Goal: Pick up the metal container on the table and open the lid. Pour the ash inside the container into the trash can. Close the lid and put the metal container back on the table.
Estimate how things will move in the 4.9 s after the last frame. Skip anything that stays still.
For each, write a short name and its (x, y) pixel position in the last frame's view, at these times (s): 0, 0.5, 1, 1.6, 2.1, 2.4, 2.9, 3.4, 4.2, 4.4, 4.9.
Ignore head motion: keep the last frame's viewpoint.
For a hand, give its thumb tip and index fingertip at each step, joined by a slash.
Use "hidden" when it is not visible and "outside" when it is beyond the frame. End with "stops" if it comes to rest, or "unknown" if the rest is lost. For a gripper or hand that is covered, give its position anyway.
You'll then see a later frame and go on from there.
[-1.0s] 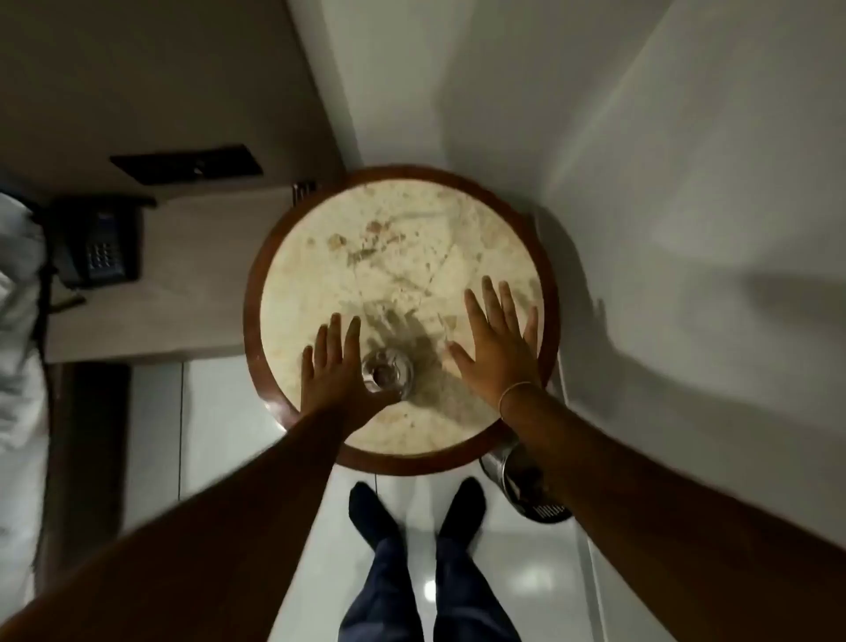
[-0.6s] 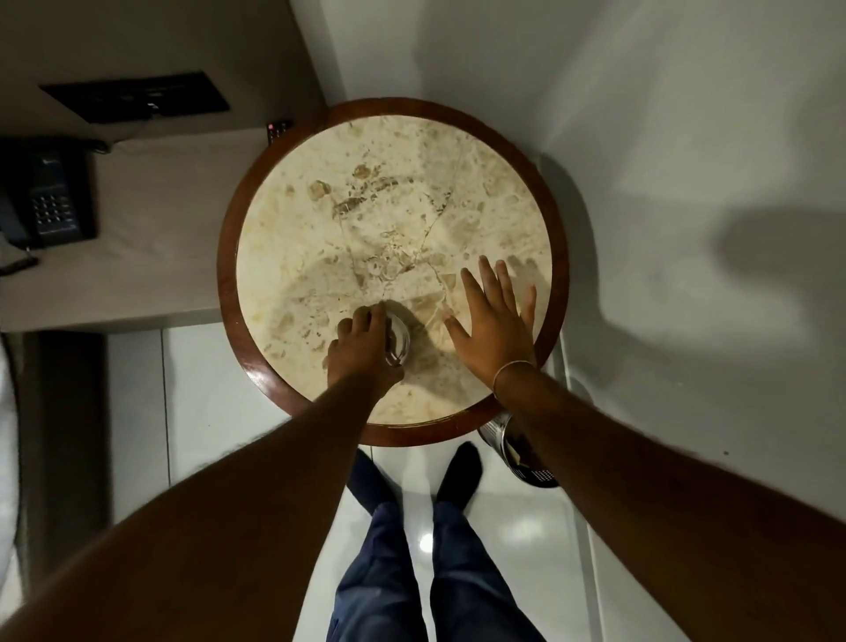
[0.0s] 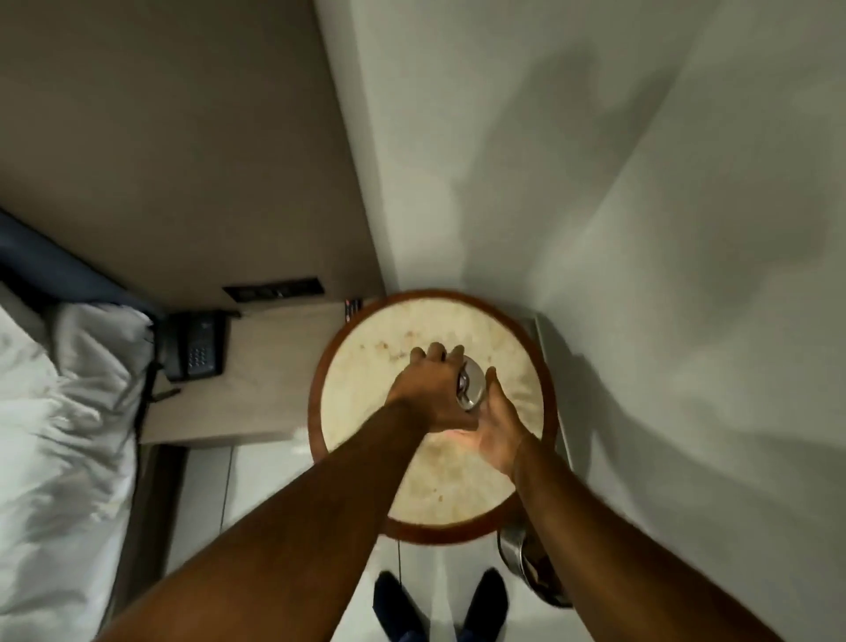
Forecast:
round steel ashtray bowl: (467, 387) (487, 310) (532, 144) (674, 446) (612, 567) (585, 553) (574, 563) (585, 552) (571, 417) (528, 335) (464, 273)
ring-shaped steel ashtray lid: (463, 383) (453, 280) outside (493, 353) (480, 455) (479, 454) (456, 455) (448, 460) (481, 384) (490, 325) (455, 267)
left hand: (479, 423)/(459, 346) (531, 239)/(507, 106) (515, 1)/outside (518, 390)/(477, 310) (493, 482)/(474, 424) (492, 475)/(469, 424) (470, 475)/(446, 426) (463, 480)/(439, 429) (518, 420)/(467, 339) (529, 377)/(478, 277) (492, 308)/(444, 201)
right hand: (485, 371)/(445, 380) (527, 144)/(465, 151) (577, 91)/(495, 107) (701, 424)/(648, 412) (635, 554)/(608, 549) (576, 535)/(591, 533) (561, 548)/(585, 546) (570, 539)/(590, 539) (545, 417)/(562, 403) (547, 322)/(495, 315) (493, 239)/(429, 243)

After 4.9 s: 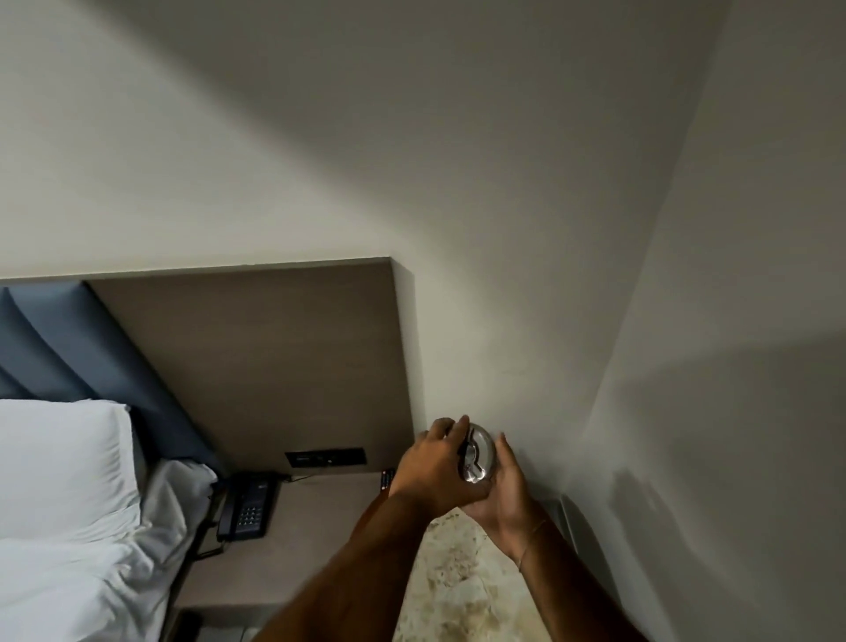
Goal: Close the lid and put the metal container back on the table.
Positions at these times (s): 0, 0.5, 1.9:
round steel ashtray bowl: (476, 458) (470, 518) (461, 594)
ring-shaped steel ashtray lid: (469, 454) (469, 512) (461, 590)
left hand: (491, 481)/(464, 414) (481, 561)/(436, 478) (429, 641)/(403, 588)
right hand: (494, 437)/(455, 437) (482, 512)/(475, 510) (469, 596)/(478, 592)

